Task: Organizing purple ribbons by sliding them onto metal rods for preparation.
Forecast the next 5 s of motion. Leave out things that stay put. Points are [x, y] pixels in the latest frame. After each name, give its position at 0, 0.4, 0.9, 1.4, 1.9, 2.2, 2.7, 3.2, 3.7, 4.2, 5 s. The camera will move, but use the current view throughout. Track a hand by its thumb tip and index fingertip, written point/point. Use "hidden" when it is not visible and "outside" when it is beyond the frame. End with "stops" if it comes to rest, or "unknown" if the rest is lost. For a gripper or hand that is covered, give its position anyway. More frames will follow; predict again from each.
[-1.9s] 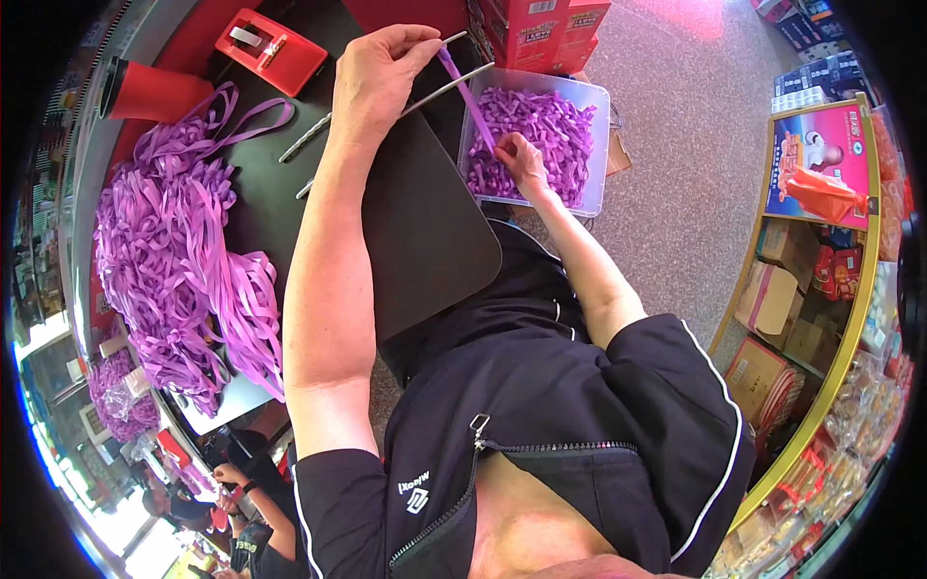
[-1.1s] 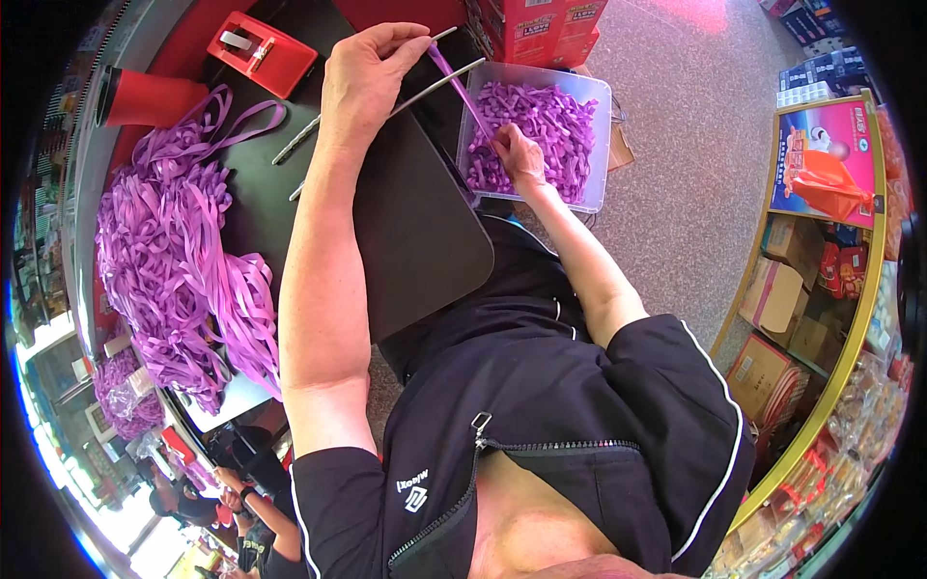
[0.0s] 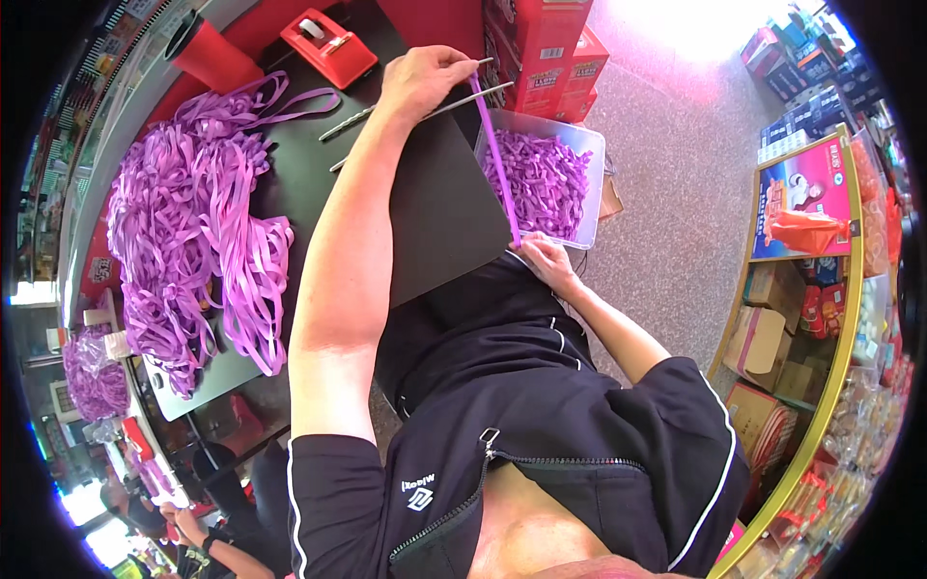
purple ribbon: [497, 156] [521, 192] [513, 216] [585, 122] [528, 72] [454, 209] [375, 292] [417, 341] [387, 396] [389, 395] [474, 261]
left hand: [470, 66]/[460, 64] [477, 66]/[471, 75] [471, 68]/[469, 75] [477, 42]/[473, 56] [240, 41]/[276, 14] [174, 346]/[173, 312] [194, 441]/[183, 423] [261, 395]/[263, 373] [353, 379]/[354, 362] [376, 378]/[371, 367] [479, 307]/[458, 244]
right hand: [524, 247]/[515, 248] [559, 312]/[552, 313] [616, 260]/[609, 268] [686, 214]/[681, 208] [705, 171]/[701, 164] [681, 151]/[675, 146] [651, 128]/[651, 113] [637, 99]/[632, 82] [379, 363]/[342, 369] [406, 359]/[392, 357] [520, 231]/[507, 224]

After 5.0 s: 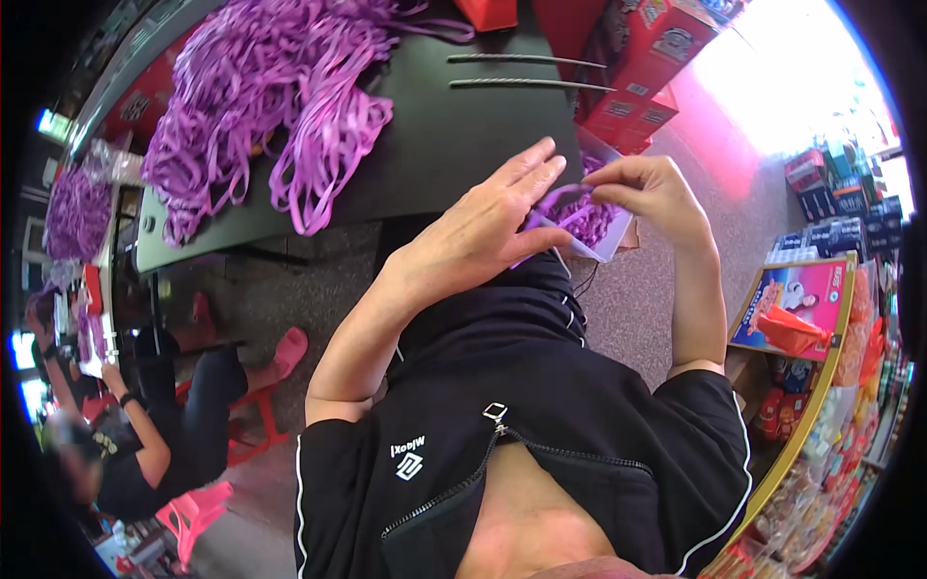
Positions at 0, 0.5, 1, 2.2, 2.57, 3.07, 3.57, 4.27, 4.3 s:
purple ribbon: [550, 203] [636, 80] [583, 92] [573, 97] [566, 115] [561, 126] [565, 145] [601, 175] [603, 174]
left hand: [561, 226]/[565, 170] [597, 58]/[591, 51] [576, 59]/[585, 50] [581, 62]/[576, 55] [589, 64]/[584, 55] stops
right hand: [600, 191]/[588, 185] [643, 91]/[640, 87] [597, 83]/[596, 81] [562, 121]/[562, 121] [554, 167]/[556, 164] [550, 185]/[556, 186] [554, 232]/[553, 225] [613, 290]/[612, 271] [624, 288]/[621, 266]

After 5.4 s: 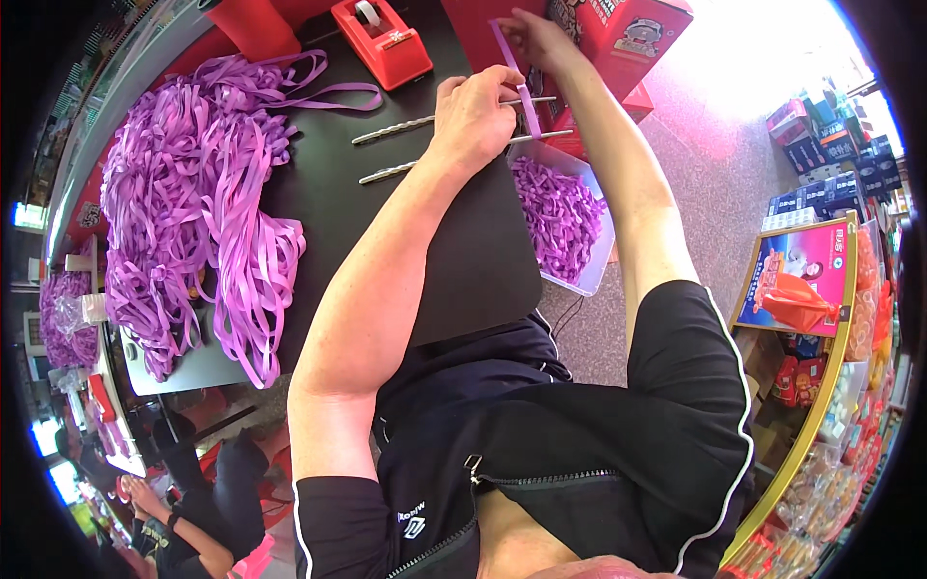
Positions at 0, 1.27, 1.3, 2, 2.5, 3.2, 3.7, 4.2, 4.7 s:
purple ribbon: [519, 84] [541, 149] [539, 150] [544, 174] [537, 130] [529, 112] [526, 119] [533, 121] [541, 123]
left hand: [500, 107]/[511, 79] [505, 102]/[519, 91] [504, 102]/[517, 91] [503, 102]/[516, 90] [496, 104]/[516, 96] [501, 101]/[502, 73] [497, 102]/[515, 86] [536, 140]/[538, 131] [517, 91]/[541, 100]
right hand: [509, 15]/[494, 25] [609, 231]/[571, 209] [602, 223]/[569, 204] [571, 285]/[568, 261] [585, 152]/[558, 136] [534, 104]/[521, 95] [560, 142]/[531, 149] [558, 122]/[544, 144] [580, 91]/[577, 83]

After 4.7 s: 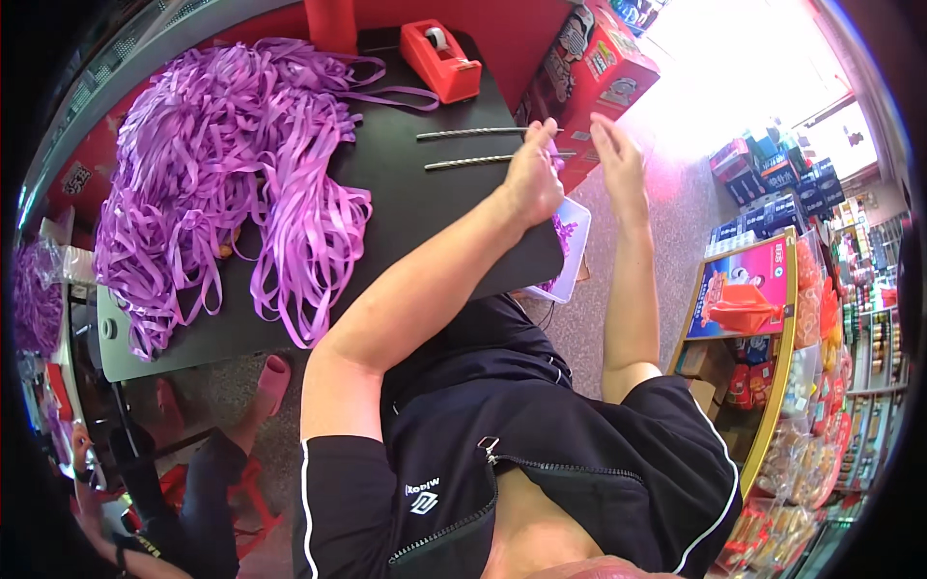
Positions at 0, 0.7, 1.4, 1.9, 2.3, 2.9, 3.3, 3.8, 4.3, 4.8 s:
strip of clear tape: hidden [454, 46] [451, 47] [461, 50] [460, 59] [459, 60] [461, 60] [468, 63] [536, 80] [560, 137]
left hand: [546, 121]/[550, 132] [543, 113]/[559, 121] [538, 117]/[557, 130] [538, 117]/[559, 130] [542, 113]/[564, 118] [541, 118]/[569, 118] [536, 117]/[573, 119] [527, 114]/[571, 116] [532, 122]/[549, 124] [550, 139]/[553, 136]
right hand: [589, 126]/[583, 121] [455, 47]/[465, 57] [454, 44]/[460, 57] [470, 48]/[475, 58] [475, 66]/[475, 73] [473, 70]/[471, 79] [472, 71]/[469, 80] [469, 75]/[478, 85] [559, 84]/[538, 91] [583, 142]/[563, 138]

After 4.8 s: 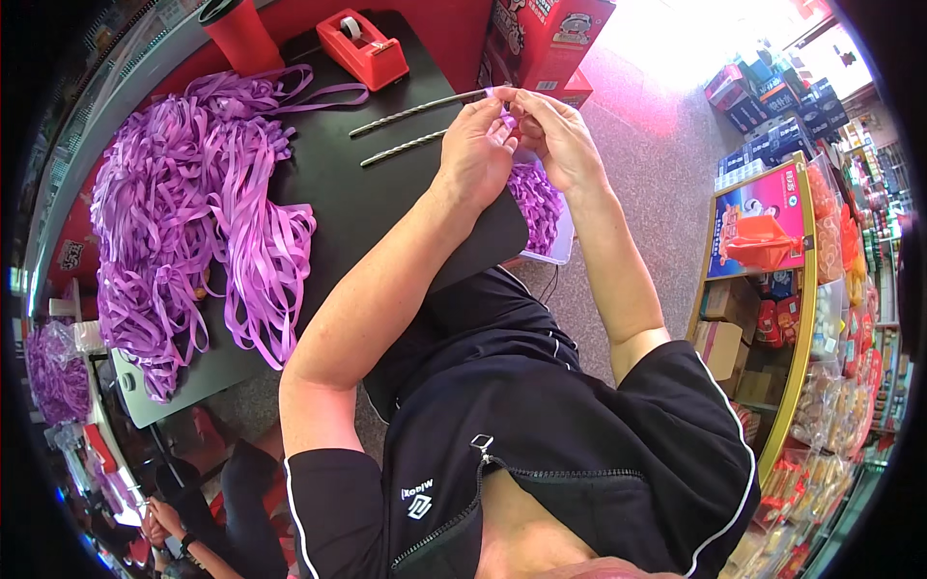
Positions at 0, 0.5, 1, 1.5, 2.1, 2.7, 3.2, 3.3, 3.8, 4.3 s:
left hand: [493, 100]/[499, 96] [503, 102]/[504, 100] [509, 104]/[514, 98] [500, 98]/[502, 92] [471, 90]/[491, 89] [470, 89]/[492, 89] [469, 90]/[491, 89] [467, 89]/[489, 89] stops
right hand: [528, 95]/[506, 95] [534, 102]/[535, 87] [512, 93]/[509, 106] [519, 90]/[517, 95] [498, 94]/[499, 102] [496, 99]/[497, 105] [493, 105]/[501, 111] [493, 104]/[495, 112] [501, 106]/[473, 109] [504, 115]/[475, 116]

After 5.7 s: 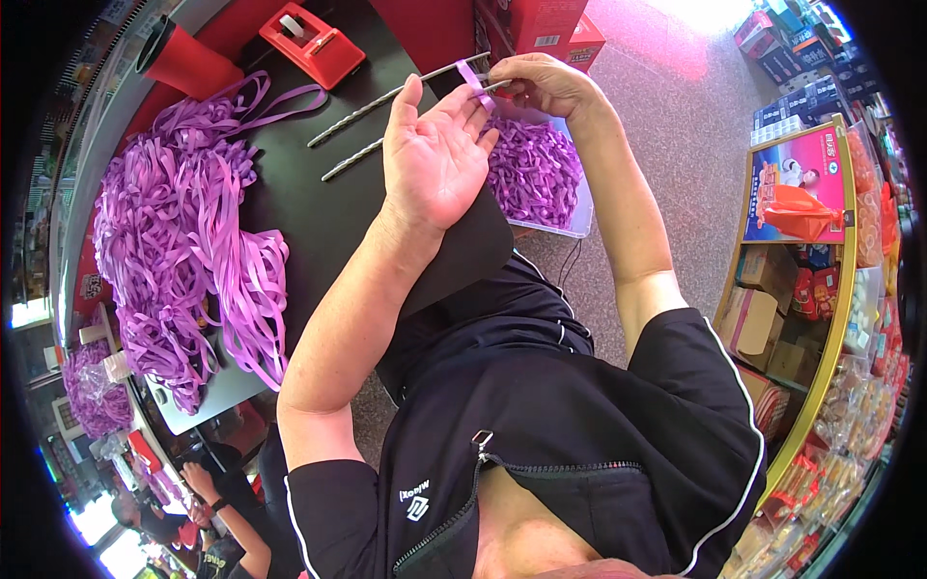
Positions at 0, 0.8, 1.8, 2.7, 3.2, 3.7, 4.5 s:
purple ribbon: [475, 84] [473, 86] [471, 73] [477, 82] [491, 82] [492, 79] [543, 73]
left hand: [410, 78]/[485, 84] [407, 83]/[464, 81] [417, 76]/[460, 71] [462, 82]/[450, 74] [452, 102]/[412, 64] stops
right hand: [495, 71]/[490, 77] [469, 85]/[445, 90] [480, 78]/[491, 85] [479, 41]/[469, 64] [481, 52]/[473, 56] [483, 74]/[475, 76] [529, 50]/[520, 47]

